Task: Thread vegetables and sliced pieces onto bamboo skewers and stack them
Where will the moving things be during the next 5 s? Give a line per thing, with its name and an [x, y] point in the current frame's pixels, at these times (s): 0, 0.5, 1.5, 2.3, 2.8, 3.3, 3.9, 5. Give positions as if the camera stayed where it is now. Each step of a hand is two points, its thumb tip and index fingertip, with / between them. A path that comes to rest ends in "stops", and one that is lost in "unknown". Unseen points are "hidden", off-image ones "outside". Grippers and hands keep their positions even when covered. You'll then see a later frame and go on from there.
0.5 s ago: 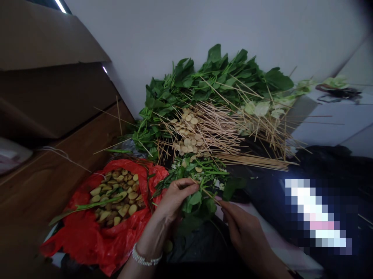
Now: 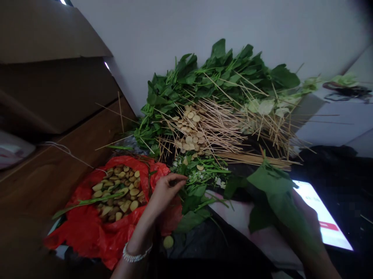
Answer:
bamboo skewer with leafy greens: [273, 182] [260, 180] [213, 190] [212, 194] [225, 184] [257, 174] [218, 187] [214, 194]
leafy green sprig: hidden hidden hidden hidden hidden [193, 193] [191, 185] [191, 195]
left hand: [187, 182]/[188, 179] [192, 181]/[197, 181] [194, 178]/[193, 172] [195, 180]/[194, 178] [193, 177]/[195, 172] [202, 189]/[200, 186] [191, 173]/[189, 170] [191, 176]/[188, 174]
right hand: [276, 200]/[267, 194] [271, 199]/[263, 196] [236, 210]/[223, 201] [231, 212]/[218, 203] [243, 204]/[232, 196] [267, 195]/[259, 186] [239, 209]/[227, 201] [237, 215]/[225, 207]

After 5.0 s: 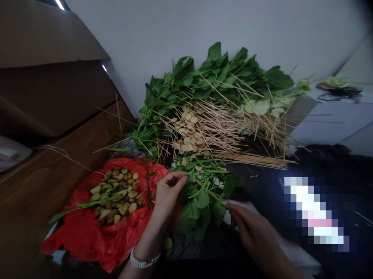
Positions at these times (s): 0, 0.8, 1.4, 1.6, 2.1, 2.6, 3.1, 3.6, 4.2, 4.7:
bamboo skewer with leafy greens: [212, 195] [210, 195] [226, 183] [247, 177] [250, 176] [248, 175] [250, 174] [252, 174] [267, 170] [258, 174]
leafy green sprig: hidden hidden [191, 219] [191, 219] [191, 219] [191, 219] [191, 219] [187, 204] [166, 178] [167, 172]
left hand: [189, 177]/[186, 175] [194, 182]/[191, 179] [173, 169]/[179, 167] [172, 181]/[174, 178] [176, 191]/[180, 191] [176, 177]/[180, 177] [191, 195]/[192, 184] [190, 199]/[192, 199] [172, 178]/[170, 176] [167, 172]/[168, 169]
right hand: [234, 215]/[223, 207] [229, 214]/[217, 207] [242, 204]/[233, 199] [258, 198]/[251, 194] [261, 198]/[254, 193] [260, 198]/[253, 192] [260, 196]/[253, 192] [261, 196]/[254, 189] [278, 193]/[268, 191] [269, 197]/[261, 194]

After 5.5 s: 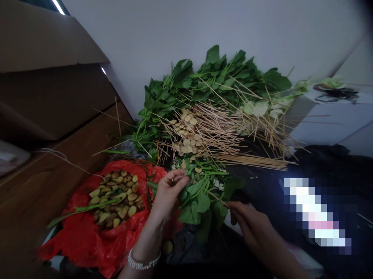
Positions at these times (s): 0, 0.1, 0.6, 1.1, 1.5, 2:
leafy green sprig: [185, 190] [185, 191] [186, 190] [184, 194] [187, 198] [193, 204]
left hand: [190, 178]/[186, 174] [190, 179]/[187, 175] [190, 180]/[188, 174] [193, 185]/[192, 182] [197, 189]/[195, 189] [201, 193]/[199, 194]
right hand: [234, 214]/[223, 207] [233, 213]/[222, 207] [232, 214]/[219, 207] [231, 214]/[219, 206] [229, 217]/[215, 209] [223, 213]/[209, 208]

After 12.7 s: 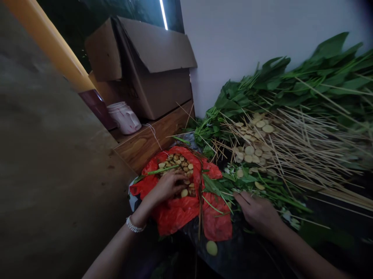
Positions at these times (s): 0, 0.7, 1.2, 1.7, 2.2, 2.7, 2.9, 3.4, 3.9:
bare bamboo skewer: [280, 212] [280, 210] [279, 210] [287, 207] [300, 211] [297, 211] [299, 212] [281, 202] [278, 202]
round potato slice: hidden hidden [197, 176] [229, 160] [234, 168] [236, 171] [238, 173] [237, 170] hidden
left hand: [185, 182]/[189, 178] [183, 180]/[185, 179] [200, 171]/[200, 173] [232, 161]/[230, 159] [236, 169]/[237, 170] [240, 173]/[239, 173] stops
right hand: [246, 201]/[235, 194] [246, 201]/[235, 195] [245, 201]/[235, 195] [255, 194]/[243, 183] [269, 192]/[254, 179] [266, 192]/[253, 180] [263, 193]/[252, 181] [258, 191]/[253, 187] [258, 192]/[254, 189]

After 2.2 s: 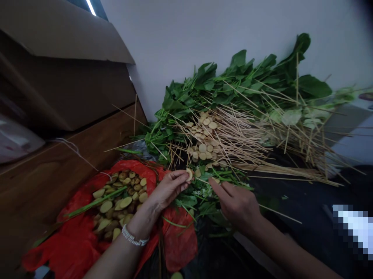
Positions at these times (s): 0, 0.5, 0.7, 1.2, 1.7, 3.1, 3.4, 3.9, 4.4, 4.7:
bare bamboo skewer: [248, 201] [246, 200] [247, 200] [234, 195] [232, 196] [238, 208] [237, 208] [236, 211] [234, 208] [235, 207]
round potato slice: [189, 175] [191, 178] [194, 178] [193, 175] hidden [194, 178] [196, 180] [199, 184] [202, 185] [204, 185]
right hand: [223, 191]/[209, 180] [221, 191]/[208, 181] [219, 192]/[208, 183] [215, 192]/[210, 188] [215, 192]/[212, 190] [214, 193]/[208, 195] [215, 195]/[209, 197] [214, 196]/[208, 198] [211, 192]/[206, 195] [215, 192]/[212, 195]

